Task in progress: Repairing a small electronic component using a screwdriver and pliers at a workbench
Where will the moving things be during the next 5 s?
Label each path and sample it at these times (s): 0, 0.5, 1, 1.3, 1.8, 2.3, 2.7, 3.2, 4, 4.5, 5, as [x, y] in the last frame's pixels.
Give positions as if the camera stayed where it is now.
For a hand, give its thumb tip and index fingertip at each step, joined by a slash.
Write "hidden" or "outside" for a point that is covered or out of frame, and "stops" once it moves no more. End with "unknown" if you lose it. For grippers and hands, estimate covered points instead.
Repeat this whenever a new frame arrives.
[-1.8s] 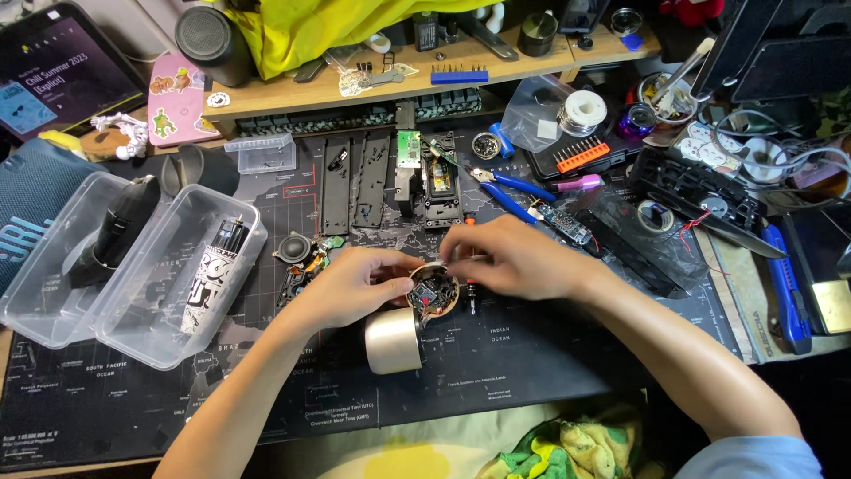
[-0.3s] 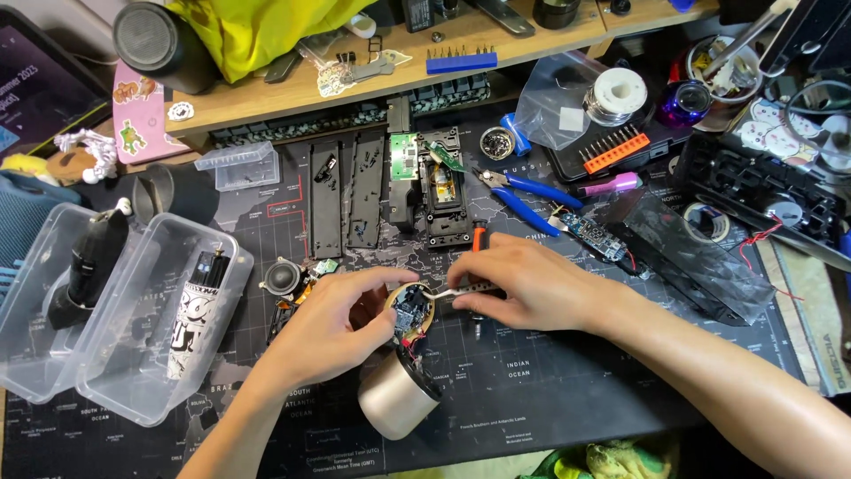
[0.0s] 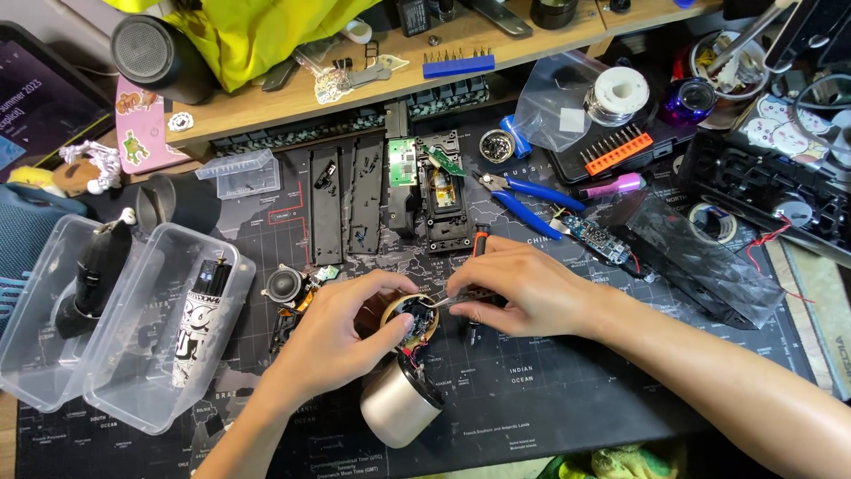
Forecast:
metal tweezers: [463, 299] [461, 297] [459, 298] [461, 301] [456, 307] [454, 315] [459, 311] [460, 301] [450, 312] [450, 305] [456, 300]
left hand: [408, 317]/[415, 298] [409, 320]/[414, 302] [414, 324]/[419, 305] [418, 330]/[419, 306] [420, 333]/[420, 307] [422, 336]/[418, 307] [414, 323]/[413, 301] [416, 329]/[414, 305] [420, 331]/[410, 308] [412, 321]/[417, 297] [407, 317]/[419, 293]

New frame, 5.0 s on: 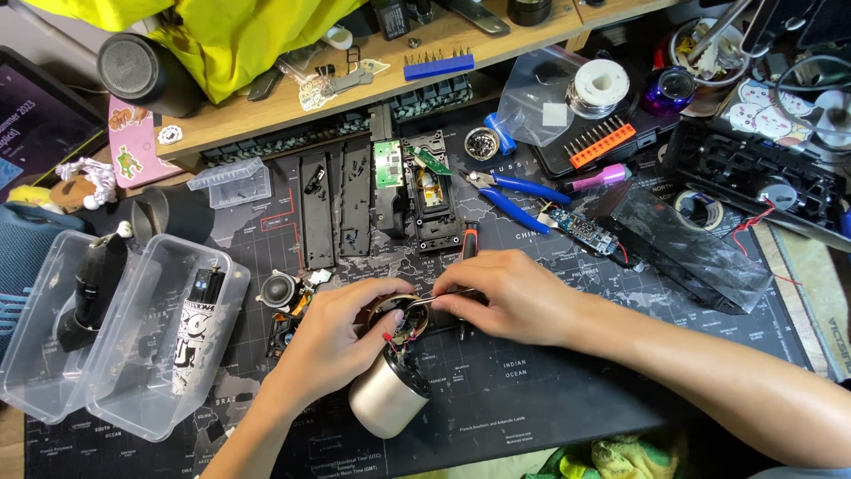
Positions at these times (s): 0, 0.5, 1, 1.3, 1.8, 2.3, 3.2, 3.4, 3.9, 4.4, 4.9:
metal tweezers: [445, 297] [446, 298] [443, 297] [439, 298] [453, 285] [446, 291] [426, 299] [424, 300] [424, 301] [430, 297] [432, 293]
left hand: [398, 315]/[410, 291] [392, 310]/[406, 285] [384, 304]/[406, 282] [385, 300]/[407, 282] [398, 310]/[404, 285] [399, 304]/[404, 282] [398, 293]/[405, 285] [398, 285]/[408, 281] [397, 279]/[402, 290] stops
right hand: [437, 309]/[436, 298] [438, 309]/[434, 302] [439, 307]/[435, 298] [438, 304]/[436, 297] [448, 293]/[445, 288] [444, 296]/[436, 293] [436, 302]/[442, 302] [436, 307]/[437, 305] [435, 309]/[442, 313] [434, 297]/[441, 303] [436, 291]/[443, 301]

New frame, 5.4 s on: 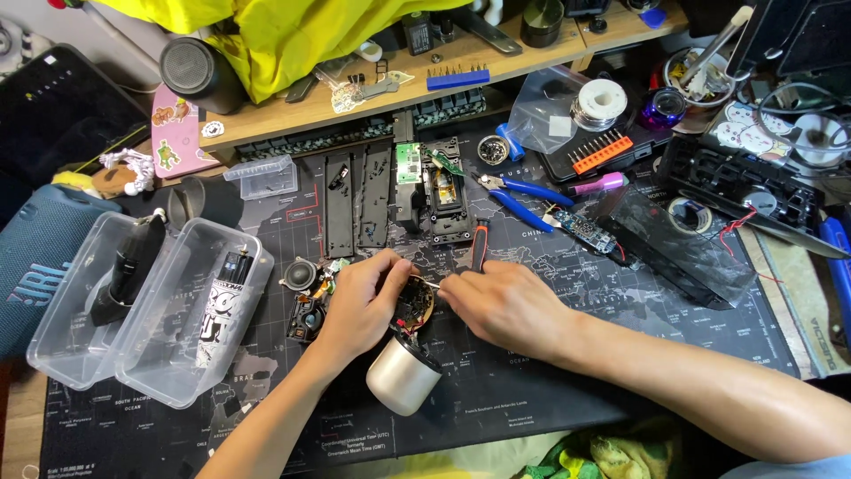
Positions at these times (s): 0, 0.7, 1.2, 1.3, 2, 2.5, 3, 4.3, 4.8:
metal tweezers: [436, 286] [441, 286] [443, 292] [448, 285] [452, 274] [446, 274] [447, 271] [441, 279] [448, 289]
left hand: [410, 257]/[411, 277] [410, 263]/[412, 280] [412, 258]/[421, 273] [409, 257]/[420, 273] [412, 261]/[423, 271] [425, 284]/[421, 283] stops
right hand: [448, 291]/[458, 299] [447, 286]/[454, 291] [443, 293]/[449, 305] [452, 284]/[457, 296] [458, 269]/[459, 287] [450, 273]/[447, 282] [452, 266]/[450, 278] [453, 271]/[455, 289] [431, 303]/[427, 290]

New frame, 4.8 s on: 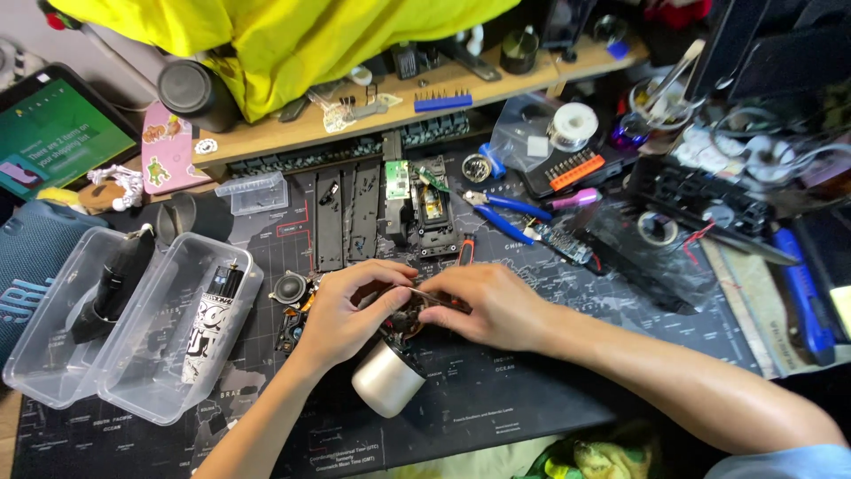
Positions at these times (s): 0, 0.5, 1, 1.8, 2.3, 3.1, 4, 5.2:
blue-handled cutting pliers: [504, 214] [483, 210] [467, 281] [449, 307] [449, 322] [453, 326] [443, 312] [446, 317]
short thin red wire: hidden [370, 285] [368, 296] [361, 343] [361, 342] [375, 335] [380, 327] [385, 325]
left hand: [410, 291]/[410, 288] [365, 267]/[352, 266] [386, 289]/[378, 288] [391, 330]/[386, 331] [390, 332]/[382, 332] [394, 330]/[390, 331] [389, 329]/[388, 329] [388, 322]/[391, 321]
right hand: [420, 311]/[417, 299] [490, 225]/[489, 194] [457, 295]/[469, 283] [441, 325]/[467, 309] [446, 334]/[470, 324] [440, 334]/[474, 334] [435, 336]/[467, 327] [434, 332]/[465, 326]

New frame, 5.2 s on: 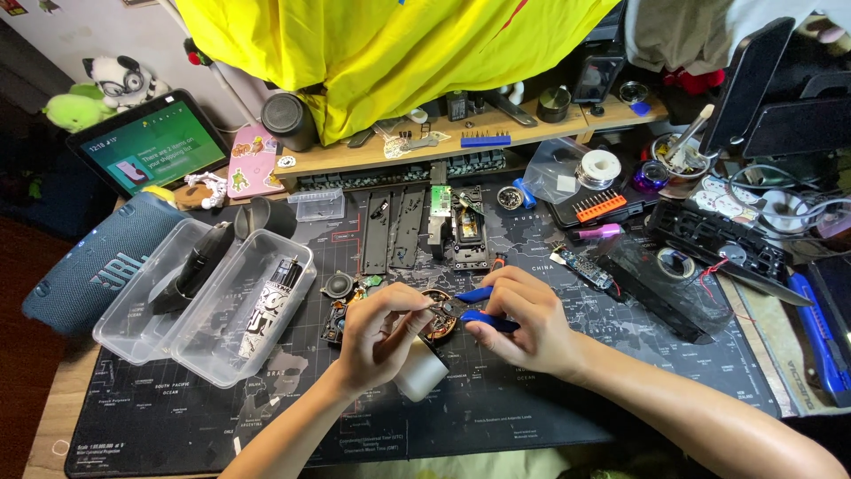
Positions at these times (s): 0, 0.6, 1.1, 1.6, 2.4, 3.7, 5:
blue-handled cutting pliers: [477, 307] [478, 308] [479, 311] [468, 313] [485, 283] [516, 256] [535, 252]
short thin red wire: [425, 310] [428, 309] [427, 307] [432, 296] [427, 295] [363, 252] [417, 293]
left hand: [428, 308]/[430, 306] [426, 310]/[431, 307] [429, 309]/[429, 309] [428, 298]/[432, 299] [423, 299]/[428, 298] [363, 247]/[366, 244] [423, 301]/[421, 296]
right hand: [466, 321]/[492, 322] [468, 323]/[495, 322] [463, 323]/[475, 299] [460, 313]/[456, 320] [472, 279]/[467, 286] [490, 257]/[490, 240] [471, 286]/[470, 286]

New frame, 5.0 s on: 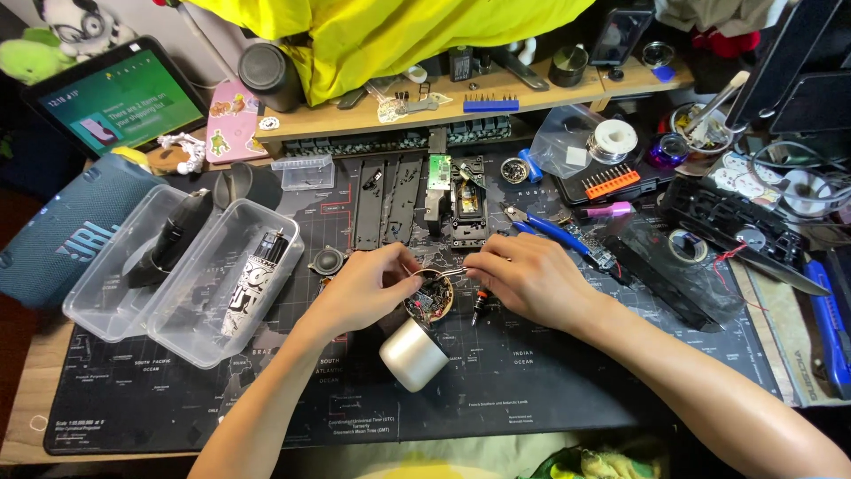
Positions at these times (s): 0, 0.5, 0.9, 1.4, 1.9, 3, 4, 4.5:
right hand: [471, 266]/[470, 266] [469, 276]/[461, 266] [474, 273]/[465, 266] [468, 280]/[461, 274] [469, 290]/[467, 284] [468, 291]/[462, 283] [464, 282]/[465, 288] [476, 285]/[474, 286]

